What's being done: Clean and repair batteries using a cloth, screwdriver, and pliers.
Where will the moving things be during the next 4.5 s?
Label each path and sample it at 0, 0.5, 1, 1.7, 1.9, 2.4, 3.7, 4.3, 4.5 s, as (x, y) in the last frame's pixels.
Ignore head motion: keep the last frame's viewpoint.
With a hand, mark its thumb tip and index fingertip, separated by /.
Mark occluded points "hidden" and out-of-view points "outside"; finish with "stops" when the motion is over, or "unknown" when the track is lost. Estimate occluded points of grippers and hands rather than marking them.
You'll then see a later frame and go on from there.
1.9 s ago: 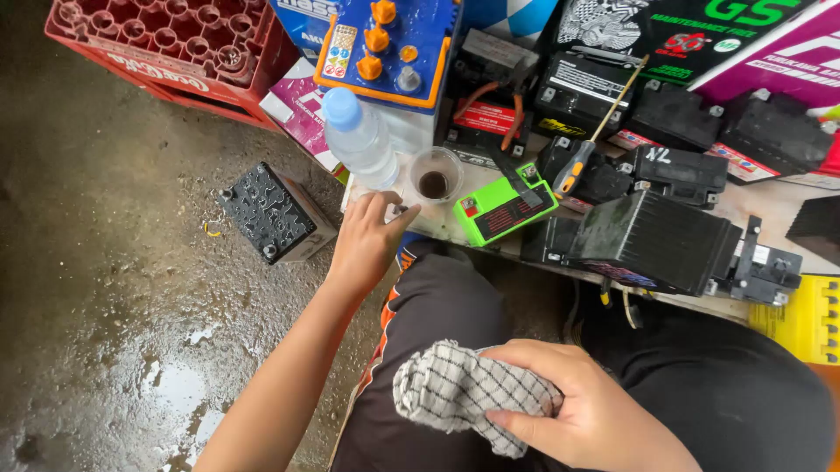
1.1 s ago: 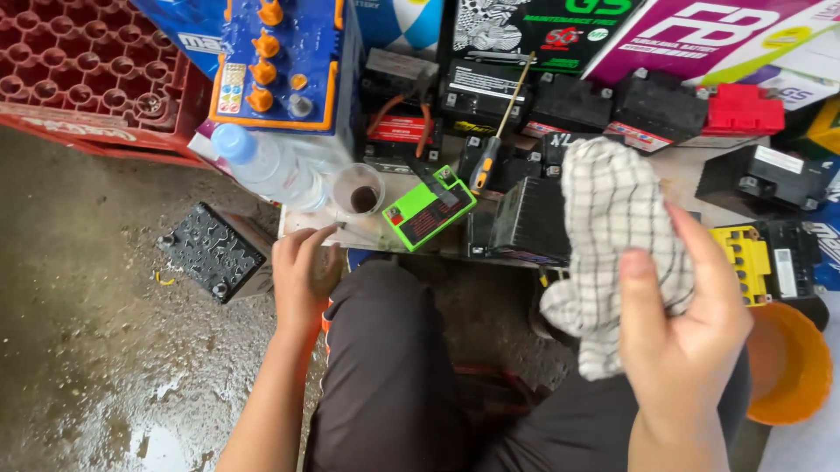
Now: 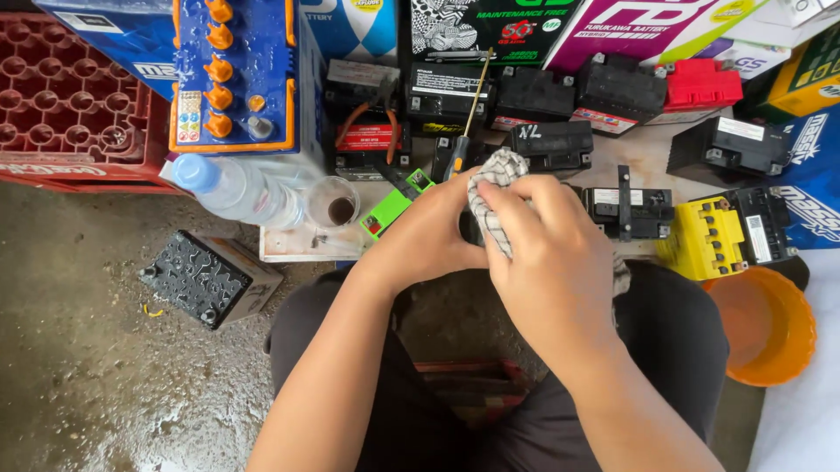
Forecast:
checkered white cloth: (499, 194) (516, 201) (627, 221) (567, 211) (559, 201) (606, 197) (592, 179) (598, 192) (633, 180)
black GS battery with pink print and white QR label: (483, 223) (493, 222) (535, 214) (515, 204) (516, 202) (500, 171) (507, 181) (520, 144) (545, 151)
left hand: (497, 252)/(512, 193) (500, 261)/(520, 179) (549, 275)/(529, 130) (528, 260)/(516, 162) (536, 262)/(521, 164) (406, 132)/(484, 111) (468, 133)/(501, 89) (432, 114)/(527, 102) (442, 127)/(538, 119)
right hand: (501, 229)/(485, 188) (510, 223)/(513, 192) (633, 178)/(644, 164) (571, 199)/(572, 173) (561, 191)/(564, 169) (616, 182)/(623, 148) (595, 182)/(603, 151) (619, 164)/(625, 137) (664, 160)/(677, 141)

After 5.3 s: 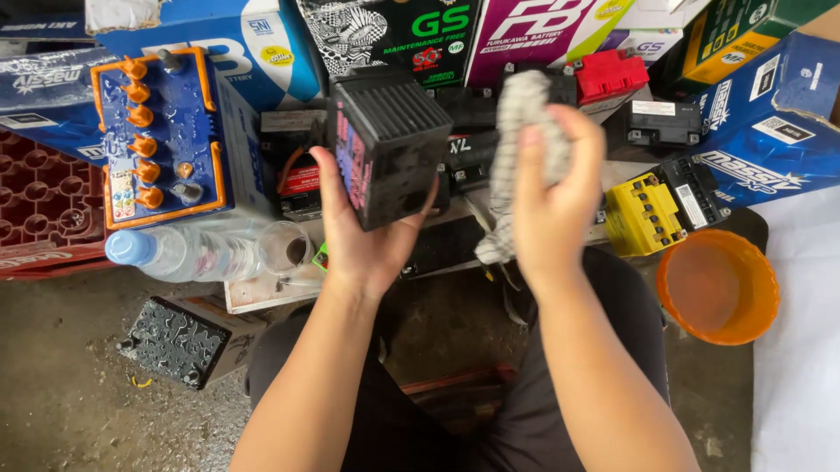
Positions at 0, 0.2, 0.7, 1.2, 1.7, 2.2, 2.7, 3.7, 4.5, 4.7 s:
checkered white cloth: (522, 157) (588, 160) (485, 87) (447, 104) stops
black GS battery with pink print and white QR label: (387, 147) (343, 148) (398, 198) (448, 230) (458, 234) (446, 241) (444, 238) (451, 237) stops
thin black battery cover strip: hidden hidden hidden (548, 186) (544, 183) (455, 238) (442, 241) (453, 239) stops
left hand: (309, 150)/(390, 127) (260, 157)/(332, 122) (379, 196)/(352, 155) (454, 265)/(409, 205) (461, 278)/(411, 187) (461, 285)/(417, 189) (413, 241)/(422, 191) (423, 242)/(424, 187) (437, 238)/(442, 195) (436, 238)/(442, 194)
right hand: (535, 132)/(552, 114) (630, 97)/(657, 89) (527, 82)/(541, 59) (535, 189)/(558, 169) (545, 188)/(546, 182) (459, 230)/(452, 226) (443, 242)/(431, 241) (480, 221)/(469, 187) (479, 221)/(469, 186) (483, 221)/(469, 193)

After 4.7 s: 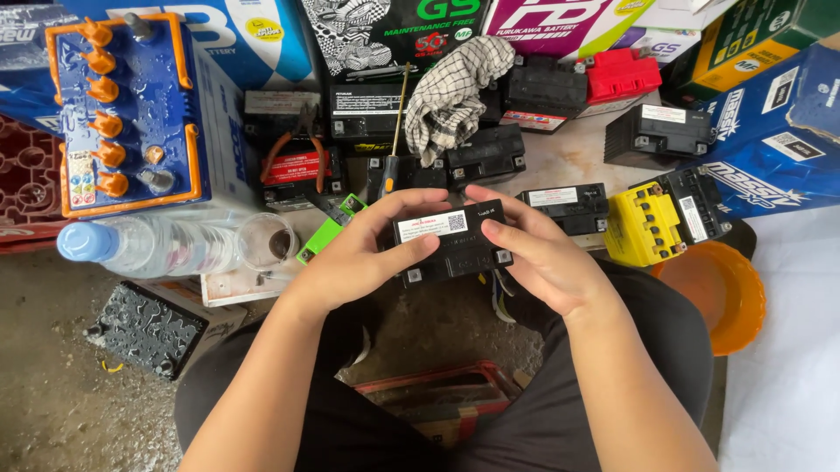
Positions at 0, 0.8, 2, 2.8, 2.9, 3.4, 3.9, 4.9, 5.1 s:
thin black battery cover strip: (454, 243) (453, 242) (459, 244) (461, 243) (461, 243) (458, 245) (496, 203) (562, 206) (565, 208)
left hand: (437, 243)/(445, 195) (426, 241)/(432, 193) (421, 249)/(438, 190) (435, 317)/(435, 189) (436, 315)/(436, 191) (431, 315)/(435, 193) (371, 215)/(384, 170) (387, 187)/(379, 142) (386, 186)/(373, 141)
right hand: (485, 225)/(471, 193) (488, 227)/(476, 194) (510, 233)/(504, 175) (483, 288)/(506, 186) (491, 262)/(515, 200) (494, 242)/(502, 215) (553, 226)/(550, 207) (599, 221)/(632, 192) (605, 216)/(643, 190)

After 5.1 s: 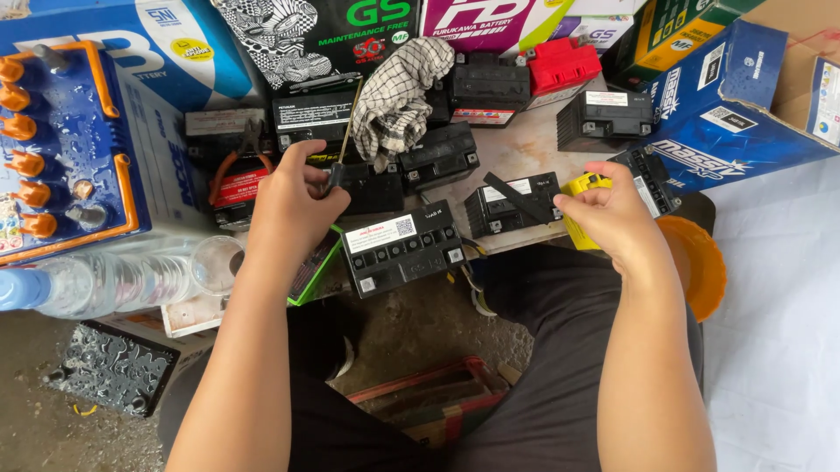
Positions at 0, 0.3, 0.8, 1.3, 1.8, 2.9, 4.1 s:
screwdriver with orange and black handle: (340, 157) (314, 166) (327, 162) (474, 213) (480, 308) (467, 305) (466, 320)
left hand: (337, 194)/(320, 150) (302, 213)/(286, 157) (353, 255)/(302, 179) (300, 228)/(283, 186) (350, 239)/(363, 206) (349, 242)/(362, 201) (345, 256)/(360, 245)
right hand: (558, 202)/(592, 172) (574, 172)/(607, 139) (435, 283)/(418, 195) (511, 266)/(500, 216) (513, 346)/(493, 301) (495, 330)/(477, 297) (496, 348)/(484, 322)

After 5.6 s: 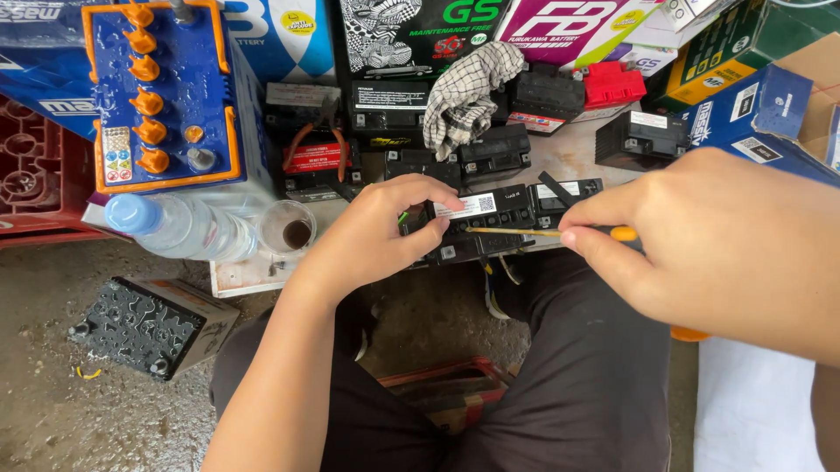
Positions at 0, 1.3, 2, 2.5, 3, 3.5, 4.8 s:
screwdriver with orange and black handle: (554, 232) (560, 288) (591, 272) (592, 234) (592, 250) (581, 258) (591, 239)
left hand: (443, 222)/(461, 212) (448, 223)/(464, 213) (442, 226)/(470, 223) (440, 227)/(470, 221) (439, 227)/(472, 223) (447, 226)/(475, 223) (471, 264)/(486, 213)
right hand: (577, 230)/(579, 253) (587, 319)/(570, 285) (622, 294)/(602, 271) (624, 244)/(594, 238) (630, 264)/(601, 254) (613, 271)/(589, 258) (620, 244)/(605, 241)

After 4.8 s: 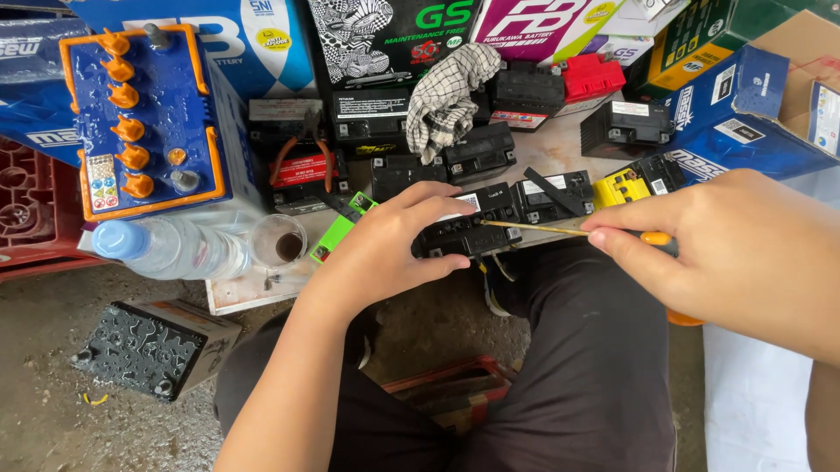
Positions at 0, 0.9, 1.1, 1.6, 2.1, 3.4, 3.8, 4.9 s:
screwdriver with orange and black handle: (577, 232) (591, 254) (586, 261) (616, 259) (595, 231) (611, 259) (624, 245) (616, 243)
left hand: (463, 265)/(474, 213) (466, 257)/(479, 217) (466, 257)/(481, 216) (467, 258)/(483, 218) (481, 269)/(485, 211) (482, 259)/(488, 201) (482, 260)/(493, 210) (478, 259)/(492, 214)
right hand: (605, 235)/(592, 233) (623, 265)/(598, 258) (621, 277)/(593, 268) (649, 274)/(626, 263) (624, 233)/(616, 230) (644, 282)/(624, 269) (652, 256)/(639, 240) (647, 260)/(626, 255)

